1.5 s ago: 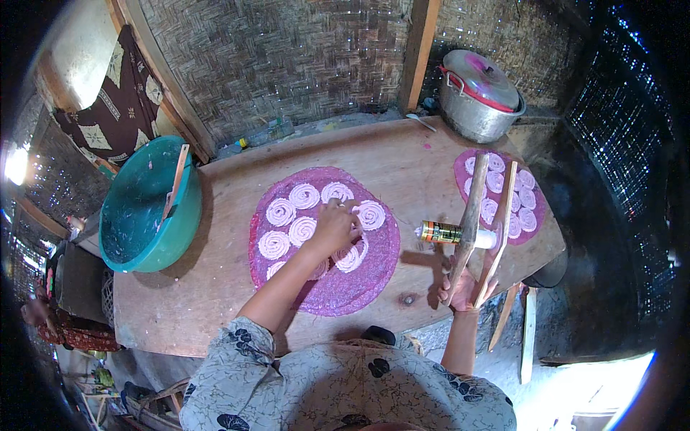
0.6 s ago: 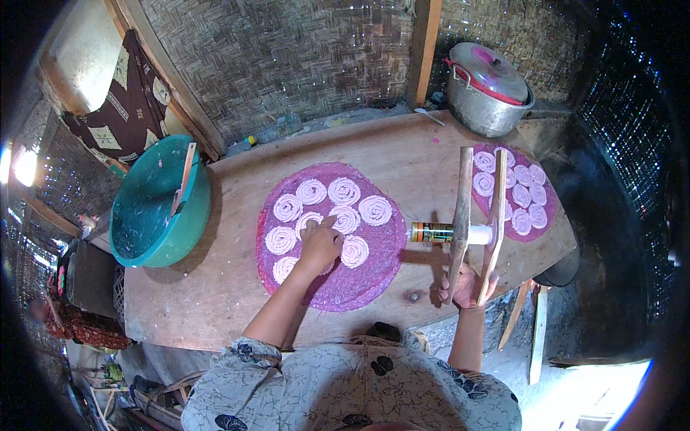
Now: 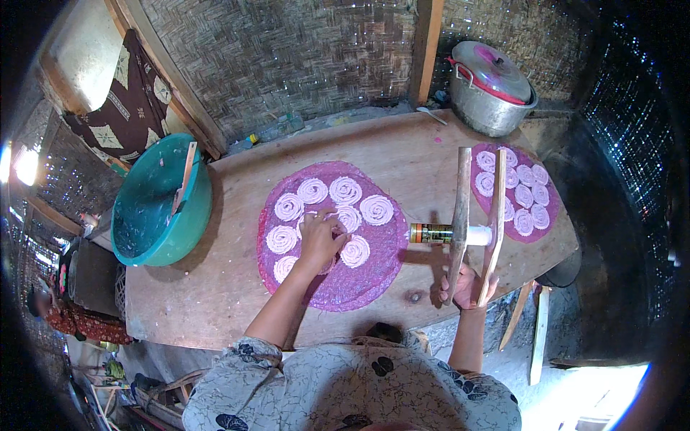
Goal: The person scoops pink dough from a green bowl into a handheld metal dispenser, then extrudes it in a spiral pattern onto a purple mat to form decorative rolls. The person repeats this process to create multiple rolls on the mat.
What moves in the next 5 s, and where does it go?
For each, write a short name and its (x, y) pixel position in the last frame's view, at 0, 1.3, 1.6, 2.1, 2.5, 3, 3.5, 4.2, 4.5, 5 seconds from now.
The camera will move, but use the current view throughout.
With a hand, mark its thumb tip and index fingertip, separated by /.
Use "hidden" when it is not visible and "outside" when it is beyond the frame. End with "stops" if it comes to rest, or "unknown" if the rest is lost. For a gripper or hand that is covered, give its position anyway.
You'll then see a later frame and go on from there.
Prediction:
metal dough dispenser tube with wooden crossbar: (447, 234) (445, 235) (400, 264) (348, 263) (332, 267) (335, 266) (337, 264) (342, 272) (347, 271) (377, 248)
wooden plunger with white piston: (496, 234) (493, 234) (460, 238) (375, 227) (338, 243) (341, 240) (349, 239) (361, 247) (369, 244) (407, 230)
left hand: (347, 238)/(341, 233) (335, 245)/(331, 239) (319, 194)/(342, 152) (271, 174)/(303, 166) (258, 211)/(273, 208) (253, 210)/(267, 208) (257, 202)/(274, 204) (296, 261)/(311, 259) (318, 281)/(329, 289) (339, 294)/(337, 290)
right hand: (503, 276)/(449, 259) (500, 278)/(445, 261) (484, 269)/(419, 273) (420, 240)/(392, 272) (371, 256)/(379, 277) (376, 257)/(387, 276) (385, 259)/(396, 278) (396, 265)/(385, 281) (404, 267)/(387, 277) (437, 257)/(413, 265)

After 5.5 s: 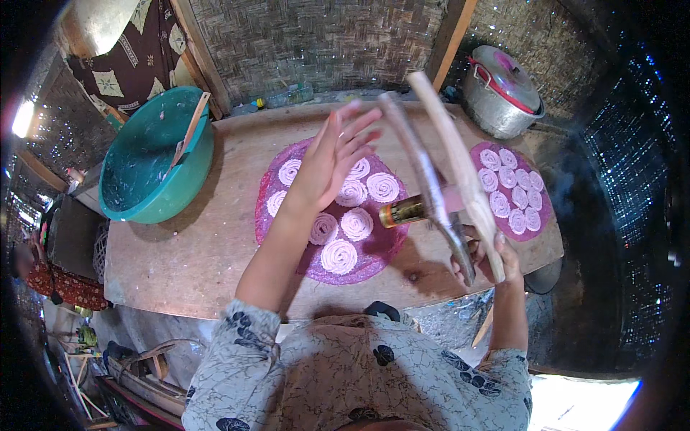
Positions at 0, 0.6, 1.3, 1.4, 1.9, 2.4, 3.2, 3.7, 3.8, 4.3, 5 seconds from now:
metal dough dispenser tube with wooden crossbar: (425, 206) (391, 199) (388, 198) (392, 205) (385, 199) (397, 202) (419, 216) (428, 210) (434, 208) (450, 213) (212, 261)
wooden plunger with white piston: (469, 189) (403, 181) (403, 179) (406, 184) (397, 181) (419, 189) (438, 208) (449, 203) (454, 204) (471, 209) (215, 248)
left hand: (332, 117)/(365, 116) (341, 135)/(353, 141) (340, 125)/(349, 131) (341, 130)/(350, 137) (332, 126)/(342, 135) (348, 111)/(378, 117) (380, 194)/(381, 197) (393, 207)/(390, 210) (393, 212)/(389, 218) (393, 219)/(392, 215) (225, 263)/(221, 254)
right hand: (498, 235)/(457, 231) (430, 190)/(423, 222) (433, 194)/(429, 222) (436, 198)/(433, 227) (426, 198)/(423, 225) (453, 206)/(427, 236) (458, 232)/(438, 246) (465, 233)/(443, 244) (469, 234)/(446, 244) (481, 242)/(455, 249) (375, 195)/(375, 191)

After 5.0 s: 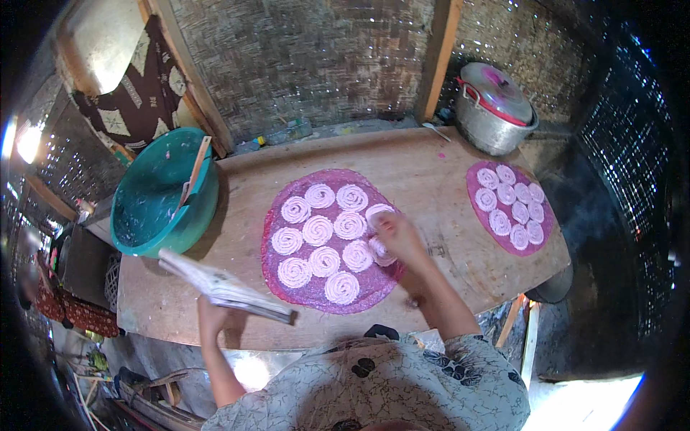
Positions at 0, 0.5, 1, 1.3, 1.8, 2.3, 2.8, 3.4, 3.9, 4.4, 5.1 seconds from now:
metal dough dispenser tube with wooden crossbar: (221, 296) (208, 310) (201, 318) stops
wooden plunger with white piston: (223, 284) (209, 299) (205, 305) stops
purple mesh mat with dough spirals: (333, 240) (334, 241) (333, 243) (335, 241) (361, 218) (403, 245) (480, 238) (481, 247) (473, 243) stops
empty purple mesh mat: hidden hidden hidden hidden (345, 243) (345, 243) (345, 243) (343, 242) (313, 246) (302, 245) (306, 247)
left hand: (233, 298)/(229, 290) (204, 314)/(194, 311) (270, 272)/(264, 271) (270, 261)/(266, 260) (285, 224)/(282, 226) (331, 227)/(328, 229) (416, 209)/(411, 209) (392, 218)/(387, 198) (297, 249)/(281, 231) (280, 252)/(266, 230) (185, 330)/(184, 329)
right hand: (372, 227)/(371, 223) (382, 197)/(386, 195) (383, 196)/(387, 198) (384, 196)/(387, 197) (439, 186)/(440, 186) (470, 227)/(471, 226) (539, 245)/(539, 244) (538, 258)/(543, 255) (357, 278)/(359, 257) (354, 230)/(370, 215) (337, 219)/(357, 202)

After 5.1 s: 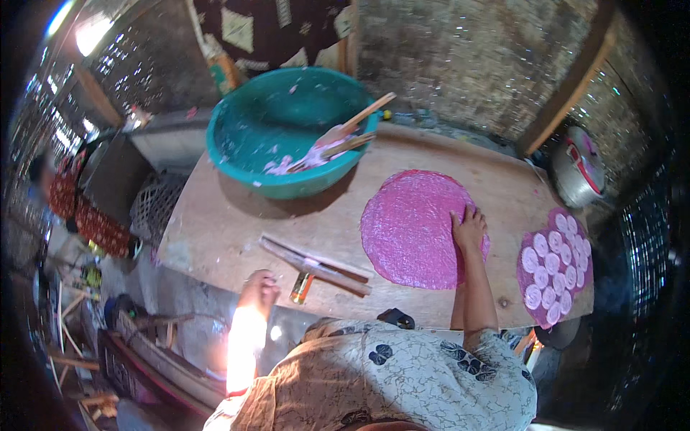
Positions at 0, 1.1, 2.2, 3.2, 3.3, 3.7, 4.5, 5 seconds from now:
metal dough dispenser tube with wooden crossbar: (306, 275) (359, 244) (184, 221) (328, 230) (327, 229) (320, 225) (329, 226) (323, 227)
wooden plunger with white piston: (315, 259) (338, 259) hidden hidden hidden hidden hidden hidden
dough scooping knife: (336, 150) (336, 150) hidden (291, 142) (292, 141) (278, 147) (277, 140) (298, 135)
left hand: (277, 285)/(273, 283) (364, 247)/(369, 235) (188, 222)/(181, 194) (349, 222)/(333, 209) (348, 221)/(332, 208) (341, 211)/(326, 198) (342, 206)/(328, 191) (340, 205)/(326, 189)
right hand: (454, 213)/(472, 205) (368, 254)/(333, 217) (370, 132)/(356, 137) (321, 132)/(319, 132) (321, 133)/(319, 133) (302, 142)/(295, 146) (299, 139)/(300, 139) (326, 129)/(325, 129)

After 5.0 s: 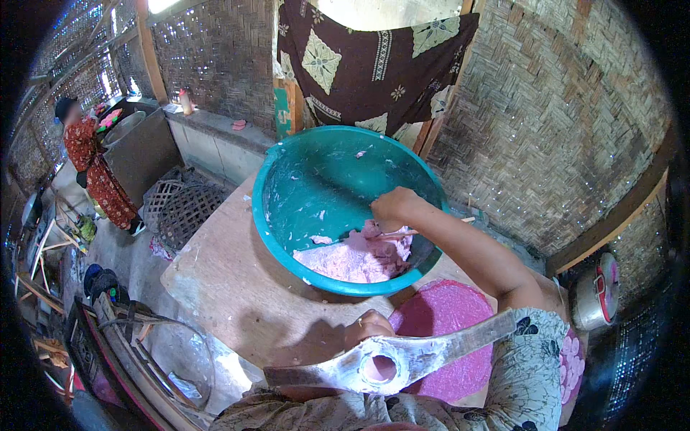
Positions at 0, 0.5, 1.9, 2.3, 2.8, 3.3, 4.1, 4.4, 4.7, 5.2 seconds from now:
metal dough dispenser tube with wooden crossbar: (379, 365) (388, 369) (465, 328) (479, 321) (481, 292) (452, 242) (456, 222) (416, 195) (350, 175) (246, 233)
wooden plunger with white piston: hidden hidden (384, 275) (387, 291) (364, 298) (288, 308) (318, 267) (270, 248) (225, 254) (337, 334)
dough scooping knife: (367, 231) (345, 234) (530, 344) (509, 340) (540, 334) (559, 323) (478, 253) (452, 243) (395, 271) (405, 229)
left hand: (397, 336)/(389, 318) (400, 339)/(393, 320) (482, 305)/(484, 297) (489, 328)/(499, 299) (498, 302)/(493, 277) (470, 244)/(477, 236) (470, 214)/(459, 194) (429, 188)/(405, 170) (369, 165)/(342, 158) (266, 221)/(257, 206)
right hand: (392, 223)/(389, 220) (367, 232)/(366, 227) (551, 379)/(546, 358) (527, 378)/(534, 359) (566, 380)/(576, 363) (571, 382)/(589, 364) (486, 319)/(503, 287) (459, 315)/(484, 284) (439, 343)/(449, 314) (457, 287)/(449, 259)

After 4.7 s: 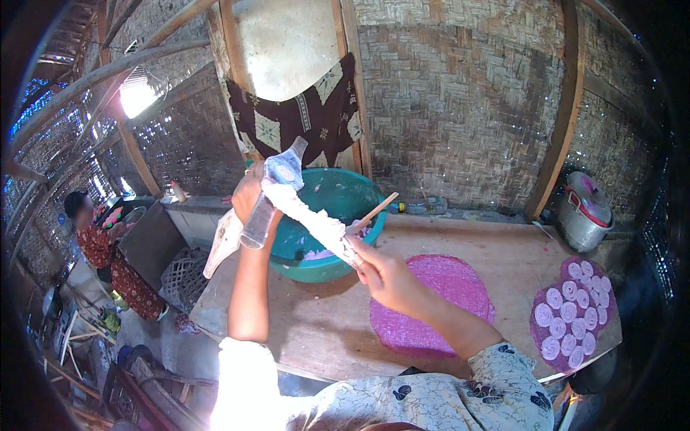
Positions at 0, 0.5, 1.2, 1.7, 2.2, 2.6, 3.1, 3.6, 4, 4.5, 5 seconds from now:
metal dough dispenser tube with wooden crossbar: (276, 181) (233, 218) (311, 255) (398, 306) (406, 327) (425, 286) (466, 260) (464, 261) (466, 250) (462, 250) (460, 250)
wooden plunger with white piston: (225, 235) (294, 270) (393, 309) (458, 277) (447, 297) (457, 313) (482, 241) (474, 243) (477, 231) (474, 232) (471, 234)
dough scooping knife: (321, 227) (335, 211) (367, 221) stops
left hand: (283, 173)/(269, 174) (242, 211)/(236, 203) (322, 268)/(318, 249) (416, 320)/(415, 304) (414, 344)/(427, 323) (397, 261)/(400, 222) (466, 189)/(455, 194) (452, 204)/(452, 212) (453, 192)/(453, 199) stops
right hand: (361, 260)/(348, 232) (375, 231)/(360, 214) (415, 280)/(361, 311) (453, 318)/(471, 262) (452, 330)/(454, 278) (461, 367)/(458, 323) (487, 277)/(477, 284) (483, 259)/(475, 275) (490, 253)/(483, 269) (489, 254)/(483, 268) (483, 257)/(478, 271)

